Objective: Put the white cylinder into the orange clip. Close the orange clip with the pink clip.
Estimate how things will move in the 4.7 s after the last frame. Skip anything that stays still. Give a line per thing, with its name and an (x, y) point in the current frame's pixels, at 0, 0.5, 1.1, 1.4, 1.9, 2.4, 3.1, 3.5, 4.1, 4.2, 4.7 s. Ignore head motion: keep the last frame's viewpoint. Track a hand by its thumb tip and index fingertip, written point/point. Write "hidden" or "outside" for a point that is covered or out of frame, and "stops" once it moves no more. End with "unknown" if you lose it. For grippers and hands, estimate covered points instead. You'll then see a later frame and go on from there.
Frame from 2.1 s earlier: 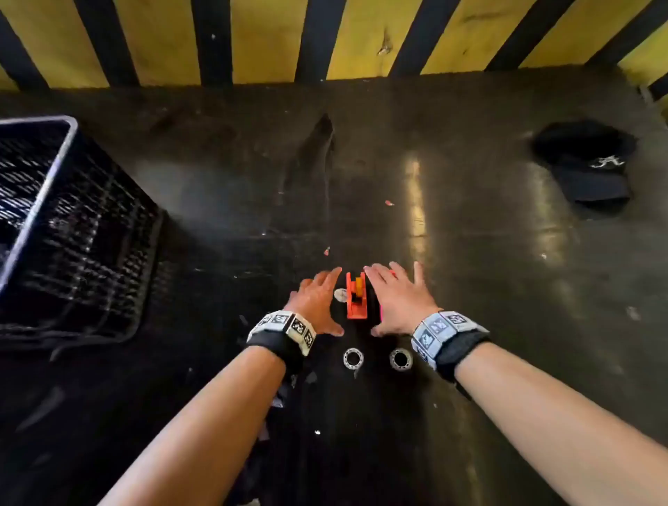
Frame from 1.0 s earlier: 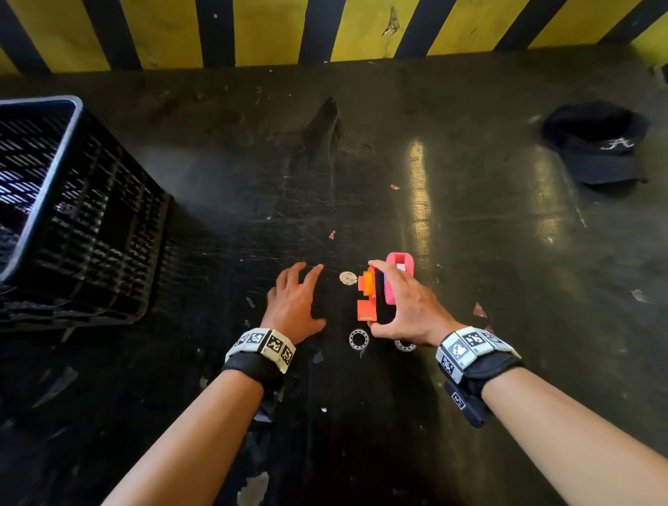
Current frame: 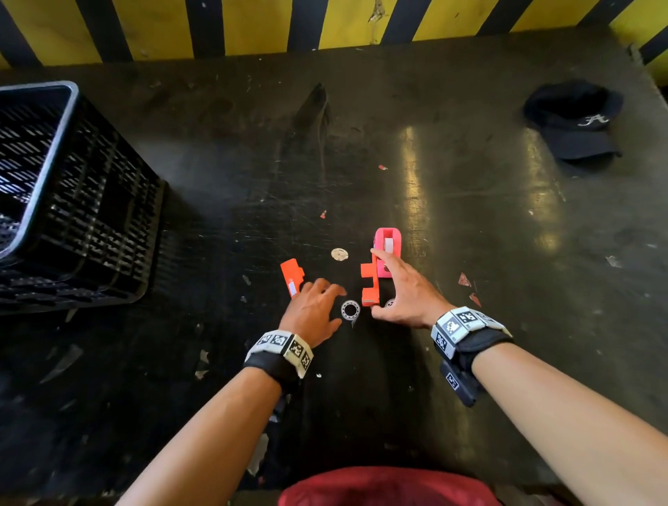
orange tape dispenser half with hub: (372, 282) (382, 283) (367, 286) (366, 274) (361, 269) (370, 267) stops
orange tape dispenser cover half: (292, 276) (292, 276) (292, 276) (292, 276) (301, 244) (350, 229) (362, 245) (364, 229) (358, 246) (360, 247) (364, 245)
white tape roll: (350, 310) (358, 267) (364, 269) (362, 257) (357, 251) (364, 250) (367, 256) (367, 247) (362, 251) (363, 250) (363, 258)
left hand: (340, 319)/(343, 289) (355, 275)/(357, 255) (360, 273)/(362, 255) (322, 273)/(317, 240) (317, 288)/(302, 248) (349, 283)/(348, 234) (355, 294)/(358, 244) (356, 254)/(356, 225) (361, 259)/(362, 252) (362, 262)/(361, 256) (360, 295)/(364, 284)
right hand: (372, 310)/(374, 250) (382, 307)/(384, 249) (366, 307)/(366, 251) (364, 295)/(363, 248) (360, 287)/(358, 242) (366, 288)/(365, 241) (370, 292)/(368, 246) (369, 287)/(367, 236) (361, 294)/(364, 234) (361, 293)/(365, 233) (365, 295)/(371, 236)

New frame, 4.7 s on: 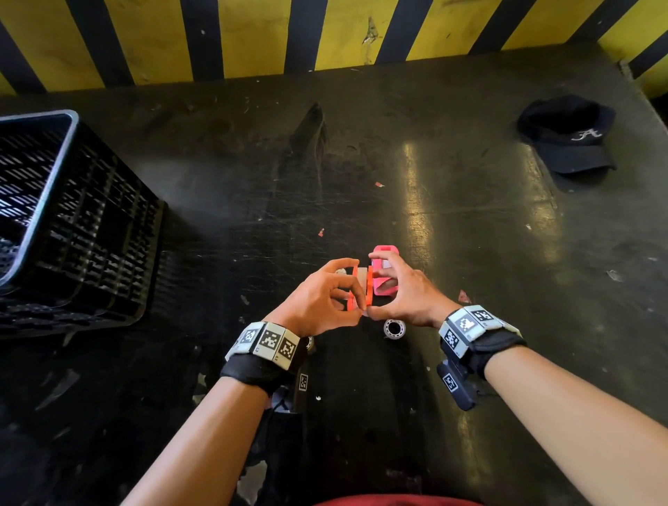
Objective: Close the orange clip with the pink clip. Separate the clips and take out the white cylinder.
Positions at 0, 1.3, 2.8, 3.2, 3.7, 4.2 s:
orange tape dispenser half with hub: (368, 289) (355, 268) hidden hidden (353, 262) (353, 262)
orange tape dispenser cover half: (353, 289) (338, 259) hidden hidden hidden (342, 262)
white tape roll: (361, 279) (348, 258) hidden hidden hidden (346, 261)
thin white tape roll: (386, 264) hidden (386, 263) (385, 252) (359, 267) (365, 286)
small clear plastic spindle: hidden hidden hidden hidden (364, 268) (372, 287)
left hand: (359, 317)/(363, 306) (349, 296)/(339, 224) (383, 272)/(384, 249) (387, 267)/(384, 245) (360, 283)/(357, 257) (367, 301)/(364, 276)
right hand: (364, 316)/(369, 256) (352, 295)/(354, 241) (387, 297)/(389, 246) (389, 296)/(390, 242) (377, 280)/(383, 241) (371, 289)/(374, 285)

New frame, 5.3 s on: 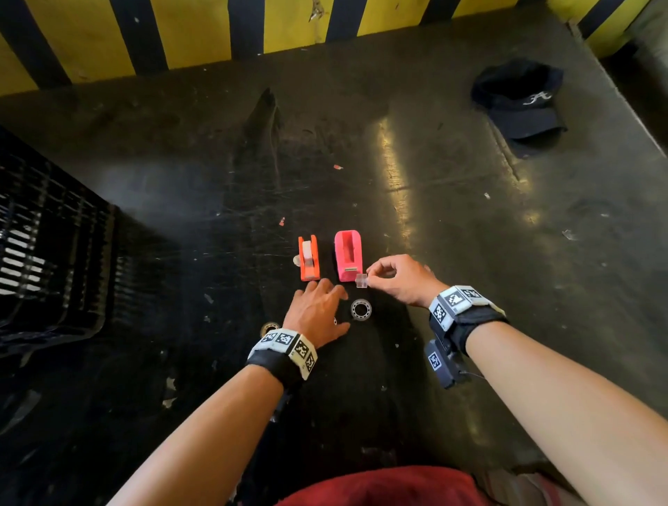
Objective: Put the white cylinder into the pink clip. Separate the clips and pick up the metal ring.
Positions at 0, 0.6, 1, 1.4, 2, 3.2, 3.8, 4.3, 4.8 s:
pink tape dispenser: (349, 256) (349, 256) (349, 256) (349, 256) (347, 254) (333, 262) (333, 261) (336, 266) (339, 263)
white tape roll: (361, 310) (347, 282) (339, 284) (341, 288) (332, 266) (333, 253) stops
small clear plastic spindle: (362, 281) (370, 281) (347, 280) (346, 287) hidden hidden hidden hidden hidden
left hand: (348, 322)/(344, 293) (346, 282)/(344, 271) (335, 284)/(336, 272) (339, 296)/(340, 276) (332, 273)/(333, 255) (326, 239)/(322, 227) (330, 242)/(328, 240) (335, 269)/(331, 265) (327, 296)/(340, 290)
right hand: (366, 280)/(371, 282) (374, 283)/(377, 285) (348, 283)/(349, 284) (346, 288)/(347, 289) (352, 286)/(352, 228) (335, 296)/(333, 241) (335, 296)/(332, 239) (336, 297)/(335, 246) (335, 295)/(337, 243)

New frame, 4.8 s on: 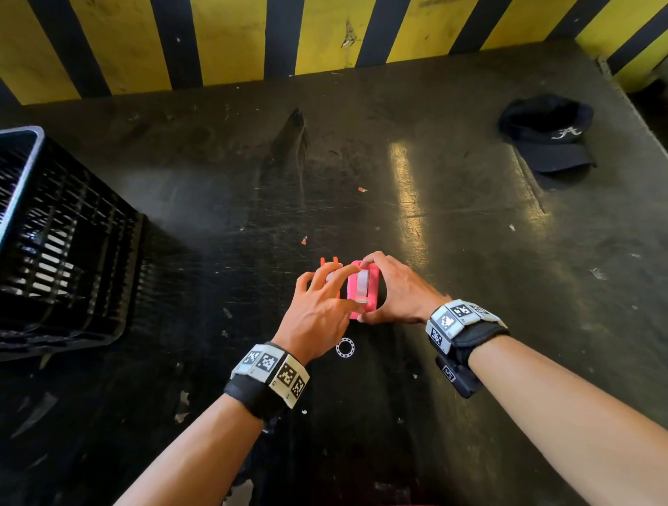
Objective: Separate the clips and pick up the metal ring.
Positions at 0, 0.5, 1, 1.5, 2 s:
pink tape dispenser: (363, 289) (369, 274) stops
yellowish tape roll: hidden (289, 352) (289, 352) (289, 352) (280, 341)
white tape roll: (362, 281) (368, 267) stops
thin white tape roll: (345, 347) (345, 347) (345, 347) (345, 347) (330, 338)
left hand: (350, 322)/(364, 317) (307, 305)/(316, 307) (309, 308)/(314, 301) (303, 367)/(300, 326) (291, 349)/(290, 329)
right hand: (357, 321)/(362, 267) (369, 304)/(369, 247) (364, 312)/(364, 245) (338, 361)/(329, 328) (333, 350)/(322, 334)

